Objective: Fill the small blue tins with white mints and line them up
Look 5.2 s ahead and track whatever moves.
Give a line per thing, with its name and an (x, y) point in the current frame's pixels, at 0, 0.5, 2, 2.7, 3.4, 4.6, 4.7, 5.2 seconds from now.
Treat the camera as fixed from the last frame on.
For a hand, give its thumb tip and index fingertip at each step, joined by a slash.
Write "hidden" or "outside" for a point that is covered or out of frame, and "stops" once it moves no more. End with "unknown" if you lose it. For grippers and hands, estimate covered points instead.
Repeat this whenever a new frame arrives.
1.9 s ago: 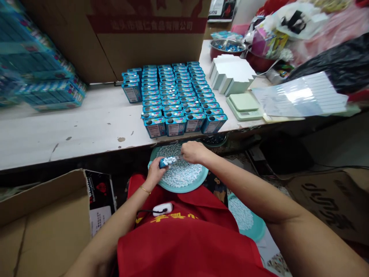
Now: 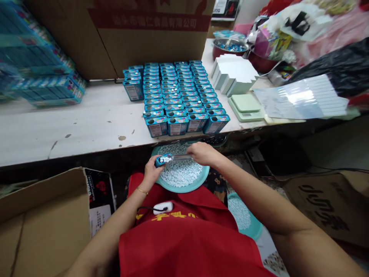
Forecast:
small blue tin: (163, 161) (155, 160) (154, 162) (163, 162) (160, 163) (162, 163) (166, 163) (154, 142)
long narrow metal scoop: (181, 157) (178, 167) (176, 167) (179, 161) (185, 162) (182, 161) (191, 159) (192, 163)
left hand: (165, 164)/(162, 157) (159, 164)/(154, 157) (158, 166)/(153, 159) (165, 166)/(163, 159) (162, 168)/(159, 161) (162, 168)/(162, 160) (163, 168)/(164, 159) (157, 148)/(151, 139)
right hand: (191, 155)/(187, 157) (184, 171)/(180, 170) (181, 170)/(178, 170) (191, 159)/(185, 161) (195, 163)/(191, 163) (197, 162)/(192, 163) (205, 161)/(199, 160) (205, 165)/(199, 164)

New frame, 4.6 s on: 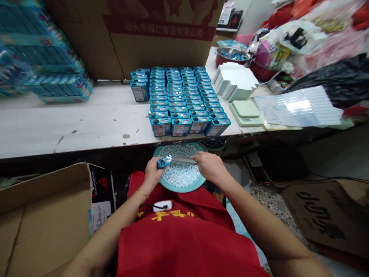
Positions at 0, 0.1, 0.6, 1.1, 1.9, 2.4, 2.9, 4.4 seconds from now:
small blue tin: (164, 162) (168, 162) (159, 141) (157, 130) (137, 101) (141, 95) stops
small blue tin: hidden hidden hidden (86, 218) (86, 218) (86, 218) hidden (134, 213)
long narrow metal scoop: (184, 160) (192, 159) (193, 164) (186, 170) (180, 164) (180, 167) (178, 174) (184, 161)
left hand: (164, 167)/(165, 159) (165, 166)/(166, 158) (161, 147)/(156, 138) (157, 139)/(150, 123) (136, 102)/(130, 94) (80, 129)/(69, 122) unknown
right hand: (199, 162)/(193, 162) (207, 162)/(200, 161) (206, 166)/(200, 165) (200, 172)/(192, 172) (190, 166)/(184, 167) (188, 171)/(185, 170) (186, 177)/(185, 175) (190, 167)/(187, 168)

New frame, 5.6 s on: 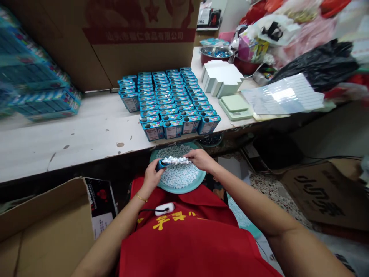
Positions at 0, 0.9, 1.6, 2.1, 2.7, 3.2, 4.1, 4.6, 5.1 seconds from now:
small blue tin: (163, 164) (157, 163) (154, 162) (169, 165) (154, 165) (153, 164) (161, 165) (154, 165) (156, 164)
long narrow metal scoop: (178, 160) (185, 164) (178, 166) (177, 162) (180, 169) (178, 168) (177, 159) (177, 173) (177, 167)
left hand: (164, 168)/(163, 160) (158, 168)/(154, 161) (154, 166)/(150, 159) (167, 170)/(166, 162) (155, 170)/(151, 163) (155, 168)/(150, 161) (162, 169)/(160, 162) (156, 169)/(151, 162) (157, 168)/(154, 161)
right hand: (190, 159)/(182, 160) (195, 164)/(192, 166) (190, 171)/(183, 169) (186, 162)/(183, 163) (189, 169)/(187, 170) (192, 173)/(183, 172) (189, 156)/(185, 158) (183, 177)/(177, 176) (190, 171)/(182, 169)

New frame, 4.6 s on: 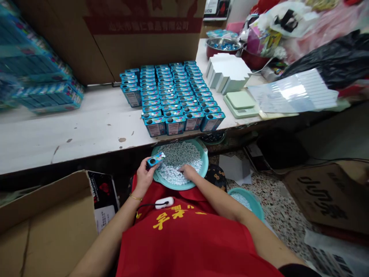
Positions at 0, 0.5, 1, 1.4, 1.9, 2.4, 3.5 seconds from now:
small blue tin: (155, 161) (158, 160) (165, 162) (160, 163) (157, 161) (161, 162) (133, 103)
long narrow metal scoop: (178, 169) (178, 163) (173, 159) (182, 164) (181, 167) stops
left hand: (157, 165)/(153, 158) (158, 163)/(155, 156) (163, 167)/(163, 158) (157, 169)/(158, 159) (154, 167)/(155, 158) (157, 169)/(160, 159) (129, 102)/(127, 98)
right hand: (184, 173)/(177, 172) (191, 168)/(183, 165) (181, 159)/(179, 158) (195, 164)/(191, 165) (193, 168)/(188, 168) (194, 162)/(188, 163) (189, 174)/(186, 171)

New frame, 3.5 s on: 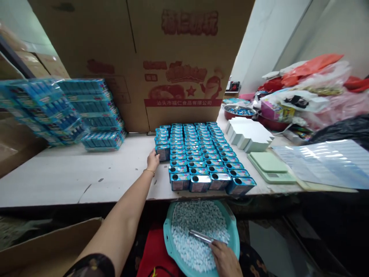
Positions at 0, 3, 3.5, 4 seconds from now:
long narrow metal scoop: (202, 237) (191, 246) hidden hidden
right hand: (213, 252)/(208, 245) (142, 209)/(135, 194) unknown

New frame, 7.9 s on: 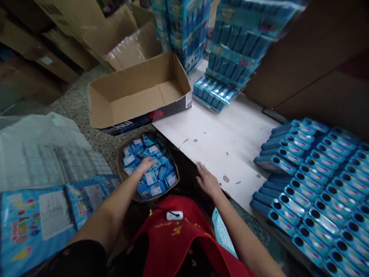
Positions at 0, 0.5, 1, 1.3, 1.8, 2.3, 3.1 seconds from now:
small blue tin: hidden (155, 163) (154, 172) (169, 214) (175, 250) (187, 246) (170, 219)
long narrow metal scoop: hidden hidden (236, 236) (239, 257) (239, 257) (237, 244) (243, 239)
teal basin of white mints: (223, 233) (223, 233) (223, 233) (223, 233) (223, 233) (223, 233) (244, 228)
left hand: (155, 158)/(154, 159) (157, 165)/(152, 160) (151, 174)/(150, 172) (166, 219)/(170, 210) (166, 251)/(169, 228) (189, 254)/(191, 234) (171, 221)/(171, 210)

